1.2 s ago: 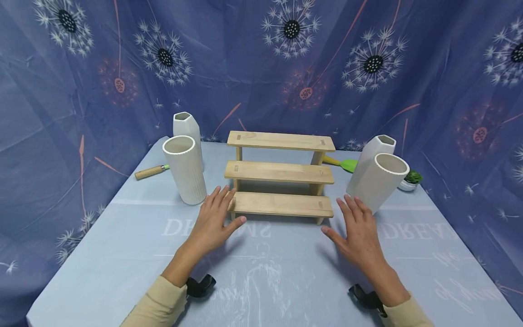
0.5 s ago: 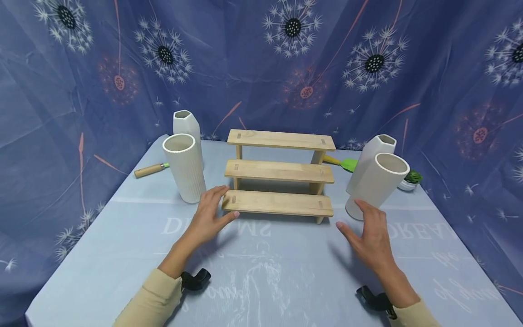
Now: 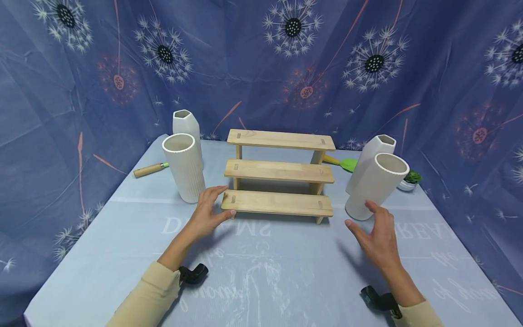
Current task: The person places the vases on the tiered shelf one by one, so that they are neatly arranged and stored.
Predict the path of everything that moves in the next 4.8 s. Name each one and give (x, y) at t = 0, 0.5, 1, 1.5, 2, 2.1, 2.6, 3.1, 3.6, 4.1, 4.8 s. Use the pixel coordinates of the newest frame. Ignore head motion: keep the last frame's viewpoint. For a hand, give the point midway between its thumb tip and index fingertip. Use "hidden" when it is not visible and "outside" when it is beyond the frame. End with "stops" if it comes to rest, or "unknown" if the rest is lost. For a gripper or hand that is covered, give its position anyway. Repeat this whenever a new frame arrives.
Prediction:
right hand: (361, 214) (370, 213) (378, 209) (378, 203) (377, 198) (377, 198) (375, 196) (374, 195) unknown

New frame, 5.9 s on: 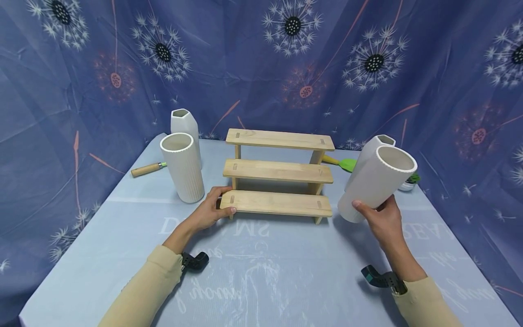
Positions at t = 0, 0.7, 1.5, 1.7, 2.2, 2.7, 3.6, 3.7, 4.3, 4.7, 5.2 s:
white ribbed cylindrical vase: (377, 183) (362, 179) (340, 175) (335, 175) (325, 175) (319, 174) (310, 175) stops
right hand: (367, 191) (351, 189) (331, 185) (326, 185) (319, 185) (313, 185) (305, 185) stops

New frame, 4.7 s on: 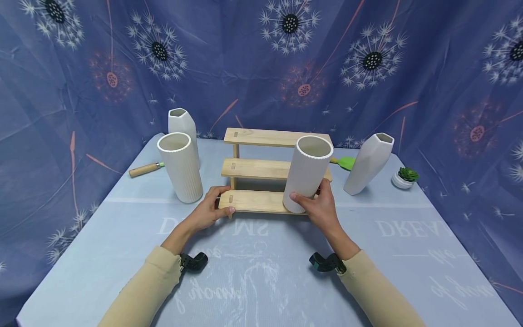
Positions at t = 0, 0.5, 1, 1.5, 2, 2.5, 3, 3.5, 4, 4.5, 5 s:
right hand: (302, 184) (303, 185) (308, 185) (319, 186) (327, 192) (330, 198) (331, 200) (327, 201) (324, 202) stops

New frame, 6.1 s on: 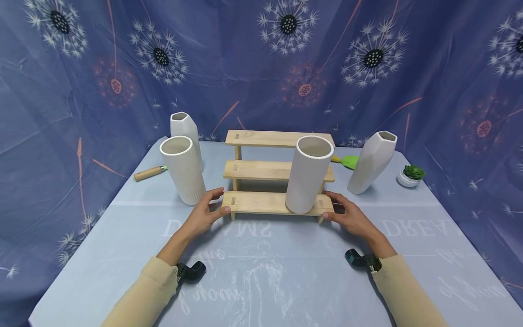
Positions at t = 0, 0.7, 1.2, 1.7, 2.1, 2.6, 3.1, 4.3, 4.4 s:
left hand: (226, 199) (210, 198) (192, 198) (182, 194) (180, 189) (183, 183) (184, 179) stops

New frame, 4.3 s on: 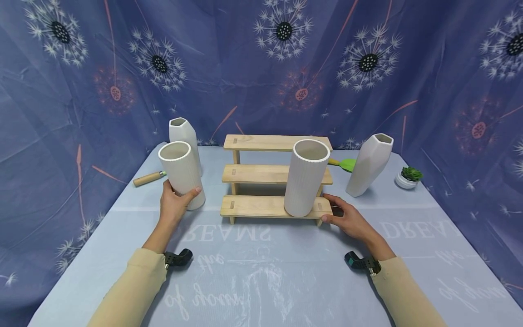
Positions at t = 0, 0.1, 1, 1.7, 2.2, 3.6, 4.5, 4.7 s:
white ribbed cylindrical vase: (182, 175) (182, 175) (178, 176) (185, 173) (201, 172) (238, 173) (246, 175) (247, 175)
left hand: (184, 183) (184, 183) (180, 184) (191, 183) (207, 183) (241, 183) (248, 184) (248, 185)

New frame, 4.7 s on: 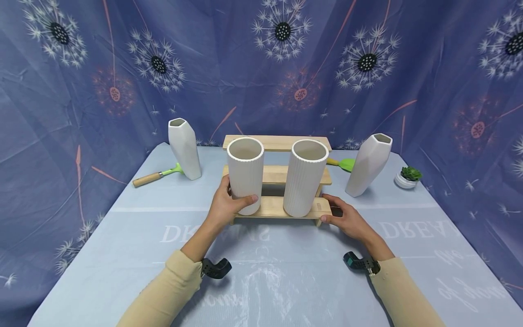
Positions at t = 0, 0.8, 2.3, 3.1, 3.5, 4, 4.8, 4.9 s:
left hand: (247, 185) (247, 186) (216, 184) (186, 171) (181, 166) (178, 161) (179, 153) (179, 153)

